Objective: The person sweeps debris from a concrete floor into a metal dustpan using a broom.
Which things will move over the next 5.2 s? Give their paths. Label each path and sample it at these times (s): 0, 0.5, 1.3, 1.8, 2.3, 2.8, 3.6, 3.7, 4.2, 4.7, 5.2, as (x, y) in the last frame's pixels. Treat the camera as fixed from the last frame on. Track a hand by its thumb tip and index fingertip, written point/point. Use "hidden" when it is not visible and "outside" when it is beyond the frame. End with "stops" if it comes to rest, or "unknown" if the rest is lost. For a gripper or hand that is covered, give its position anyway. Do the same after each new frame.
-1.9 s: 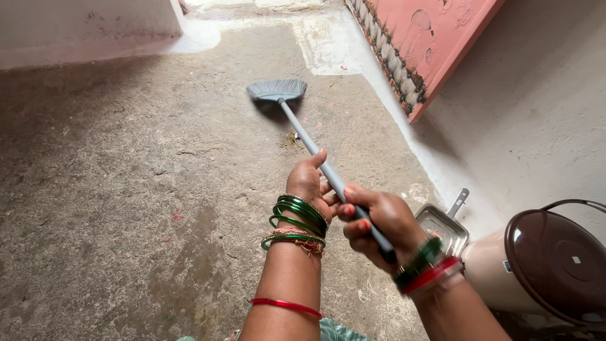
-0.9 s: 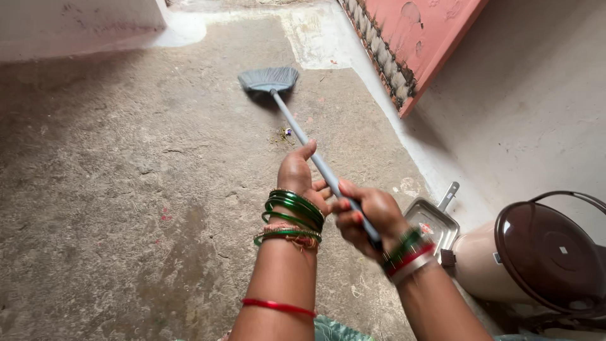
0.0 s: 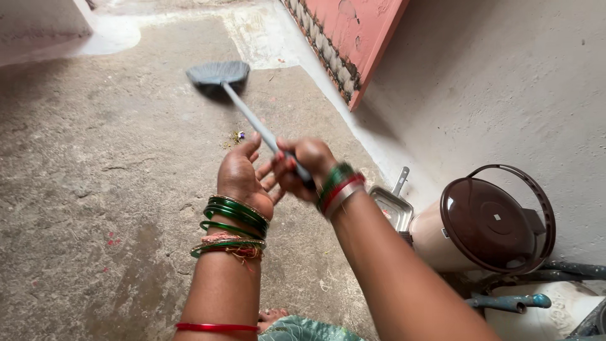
grey long-handled broom: (254, 120) (259, 134) (263, 139) (242, 128) (156, 173) (229, 159) (190, 167) (207, 164) (161, 135) (186, 178) (197, 134)
left hand: (255, 136)/(257, 148) (258, 129)/(262, 142) (282, 144)/(280, 169) (259, 131)/(264, 137) (204, 178)/(185, 191) (265, 177)/(274, 195) (220, 201)/(246, 194) (234, 196)/(262, 192) (224, 166)/(225, 174) (239, 200)/(246, 206) (236, 168)/(243, 172)
right hand: (281, 141)/(282, 153) (317, 169)/(328, 188) (288, 187)/(289, 203) (255, 182)/(254, 175) (211, 210)/(200, 214) (275, 229)/(263, 232) (265, 216)/(253, 227) (278, 216)/(264, 225) (254, 199)/(238, 194) (260, 222)/(247, 225) (265, 200)/(249, 192)

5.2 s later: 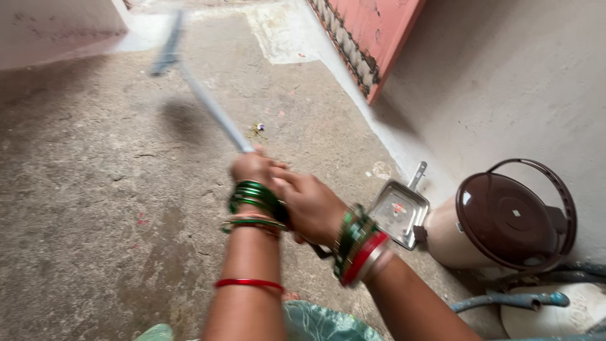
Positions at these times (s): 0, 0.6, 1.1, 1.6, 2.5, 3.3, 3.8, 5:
grey long-handled broom: (220, 115) (232, 144) (207, 120) (221, 155) (180, 166) (184, 137) (242, 149) (193, 155)
left hand: (254, 150)/(262, 154) (267, 173)/(276, 179) (249, 151)/(257, 160) (262, 181)/(270, 188) (235, 188)/(246, 191) (237, 164)/(247, 170) (285, 175)/(289, 182) (236, 172)/(249, 178)
right hand: (281, 178)/(266, 171) (288, 196)/(275, 204) (279, 179)/(264, 171) (280, 203)/(269, 210) (259, 199)/(247, 203) (264, 183)/(248, 182) (301, 202)/(286, 213) (257, 198)/(245, 198)

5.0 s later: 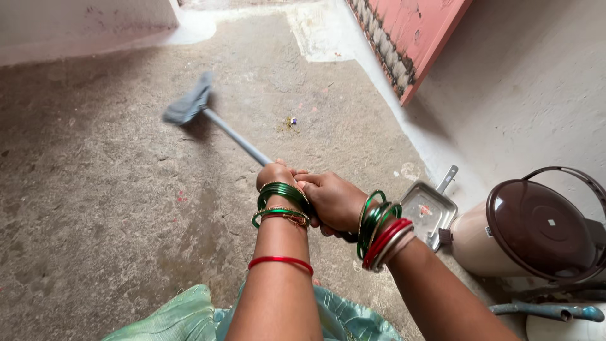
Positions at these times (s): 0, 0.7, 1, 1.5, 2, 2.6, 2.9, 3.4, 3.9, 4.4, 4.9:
grey long-handled broom: (241, 140) (239, 151) (287, 137) (223, 138) (265, 142) (239, 139) (243, 156) (194, 104) (91, 167) (146, 138) (56, 124)
left hand: (275, 161)/(286, 167) (280, 176)/(292, 185) (313, 165)/(321, 173) (273, 158)/(278, 161) (307, 171)/(310, 171) (286, 163)/(294, 167) (286, 181)/(292, 181) (238, 128)/(253, 136) (137, 168)/(141, 177) (183, 149)/(192, 156) (106, 145)/(120, 149)
right hand: (301, 183)/(287, 184) (313, 189)/(299, 189) (341, 188)/(324, 185) (308, 171)/(291, 171) (327, 188)/(315, 191) (314, 176)/(298, 176) (319, 193)/(304, 202) (261, 156)/(248, 157) (128, 196)/(124, 216) (176, 180)/(178, 190) (114, 177)/(110, 188)

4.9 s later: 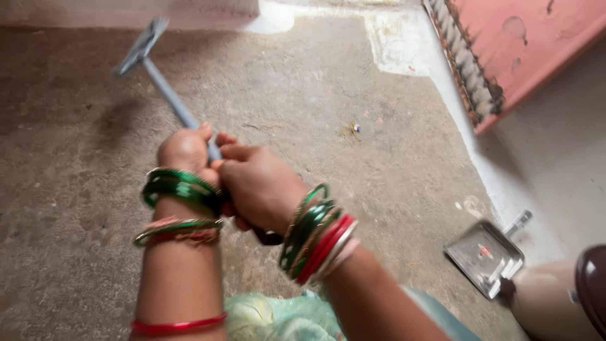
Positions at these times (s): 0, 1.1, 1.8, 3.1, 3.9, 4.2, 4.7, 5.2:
grey long-handled broom: (177, 105) (254, 110) (253, 128) (273, 120) (229, 137) (272, 130) (234, 115) (231, 138)
left hand: (205, 131)/(215, 137) (271, 129)/(281, 134) (289, 149)/(297, 151) (304, 138)/(308, 144) (268, 150)/(267, 151) (302, 148)/(308, 149) (272, 129)/(276, 134) (279, 149)/(284, 156)
right hand: (222, 168)/(213, 177) (276, 165)/(263, 183) (287, 172)/(277, 190) (304, 170)/(296, 190) (272, 183)/(267, 197) (305, 183)/(299, 195) (282, 177)/(269, 191) (292, 173)/(290, 187)

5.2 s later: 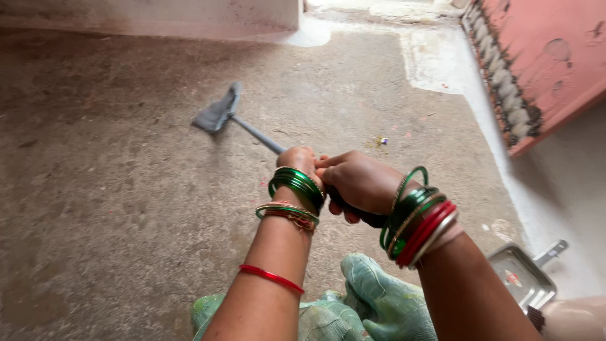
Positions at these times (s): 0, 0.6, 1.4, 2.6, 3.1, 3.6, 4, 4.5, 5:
grey long-handled broom: (262, 137) (268, 123) (352, 122) (328, 118) (279, 125) (345, 123) (278, 113) (336, 126) (289, 108)
left hand: (303, 151)/(307, 158) (302, 137)/(307, 143) (369, 133)/(374, 139) (354, 133)/(357, 139) (307, 135)/(315, 142) (367, 138)/(369, 148) (306, 133)/(310, 138) (362, 144)/(368, 150) (324, 129)/(329, 135)
right hand: (315, 170)/(311, 183) (310, 168)/(307, 179) (373, 166)/(376, 193) (346, 163)/(346, 188) (314, 164)/(312, 184) (354, 173)/(355, 186) (320, 165)/(312, 175) (368, 169)/(363, 186) (341, 160)/(332, 168)

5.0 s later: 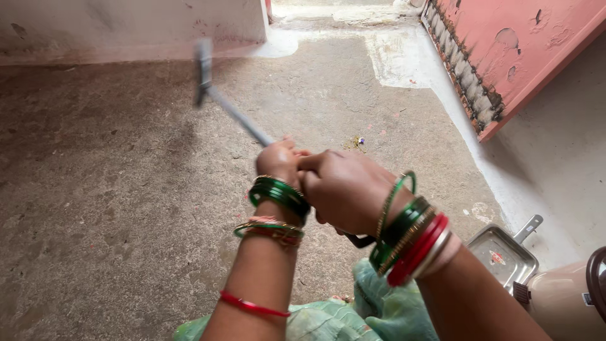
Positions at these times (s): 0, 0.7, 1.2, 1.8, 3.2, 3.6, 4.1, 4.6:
grey long-handled broom: (246, 123) (300, 138) (214, 143) (287, 143) (282, 130) (253, 147) (352, 137) (273, 121)
left hand: (287, 139)/(294, 144) (335, 146)/(342, 153) (264, 148)/(273, 158) (335, 147)/(342, 157) (312, 140)/(319, 148) (288, 154)/(299, 159) (366, 151)/(377, 161) (286, 133)/(291, 145)
right hand: (302, 172)/(296, 181) (335, 183)/(335, 204) (283, 177)/(276, 187) (332, 179)/(336, 201) (319, 176)/(316, 195) (304, 184)/(302, 204) (379, 191)/(391, 232) (303, 180)/(304, 205)

